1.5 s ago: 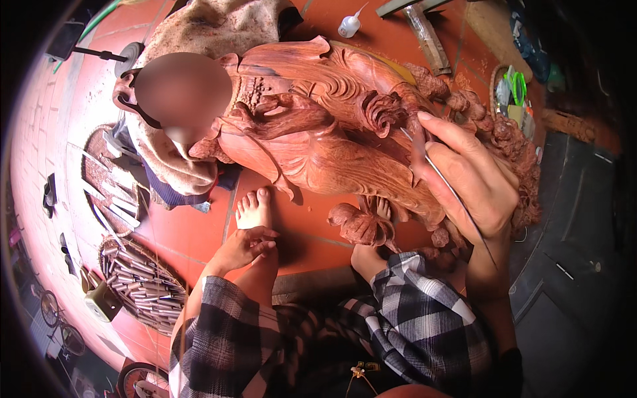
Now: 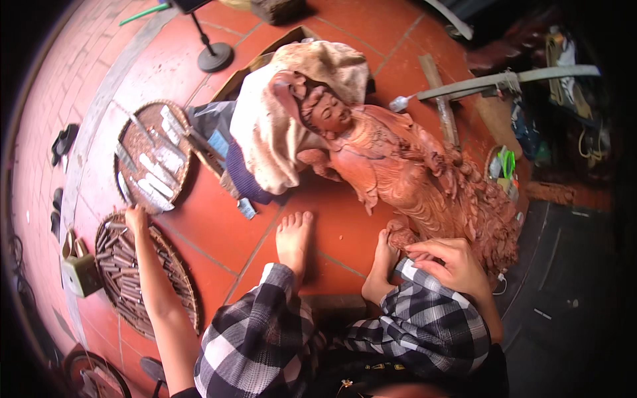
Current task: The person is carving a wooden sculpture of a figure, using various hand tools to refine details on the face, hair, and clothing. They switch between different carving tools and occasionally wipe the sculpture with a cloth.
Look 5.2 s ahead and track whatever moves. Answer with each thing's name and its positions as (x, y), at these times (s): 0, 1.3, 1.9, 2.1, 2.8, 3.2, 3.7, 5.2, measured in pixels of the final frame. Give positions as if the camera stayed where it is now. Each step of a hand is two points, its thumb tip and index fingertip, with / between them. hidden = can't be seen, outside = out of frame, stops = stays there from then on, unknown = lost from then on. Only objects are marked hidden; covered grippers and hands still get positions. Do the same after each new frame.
dark rotary carving handpiece: hidden (483, 223) (497, 225) (504, 226) (513, 279) (498, 263) (497, 243) (503, 245)
small metal rotary bit: hidden hidden hidden (509, 208) (507, 259) (496, 237) (483, 225) (523, 229)
left hand: (136, 198)/(136, 199) (467, 133)/(465, 130) (492, 187)/(492, 186) (496, 213)/(499, 214) (520, 279)/(516, 264) (508, 274)/(490, 267) (521, 247)/(492, 260) (510, 254)/(506, 260)
right hand: (419, 267)/(412, 248) (483, 232)/(486, 229) (473, 217)/(476, 211) (502, 236)/(498, 230) (504, 296)/(514, 279) (485, 279)/(499, 263) (498, 253)/(508, 244) (526, 229)/(524, 223)

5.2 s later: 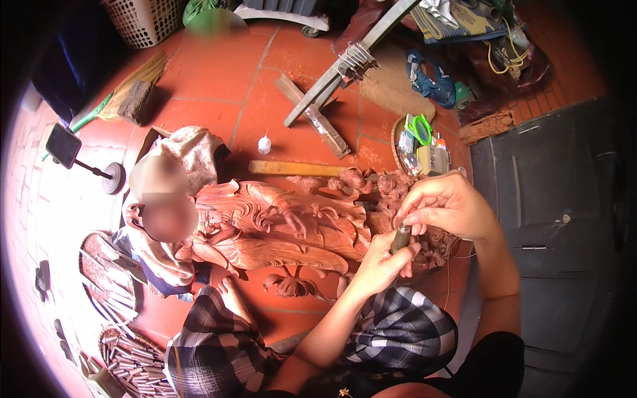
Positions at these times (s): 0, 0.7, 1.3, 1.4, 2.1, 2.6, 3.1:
dark rotary carving handpiece: (401, 240) (391, 232) (386, 236) (379, 233) (378, 246) stops
small metal rotary bit: (404, 221) (367, 40) (411, 122) (417, 135) (433, 183) (434, 186) hidden
left hand: (415, 245)/(416, 252) (406, 235)/(401, 244) (397, 240)/(393, 250) (391, 239)/(382, 248) (386, 252)/(376, 262) (387, 251)/(376, 260) (391, 252)/(381, 262)
right hand: (409, 219)/(403, 214) (372, 44)/(371, 43) (458, 152)/(456, 150) (453, 186)/(451, 185) (437, 191)/(435, 183) (437, 182)/(436, 184) (439, 173)/(440, 172)

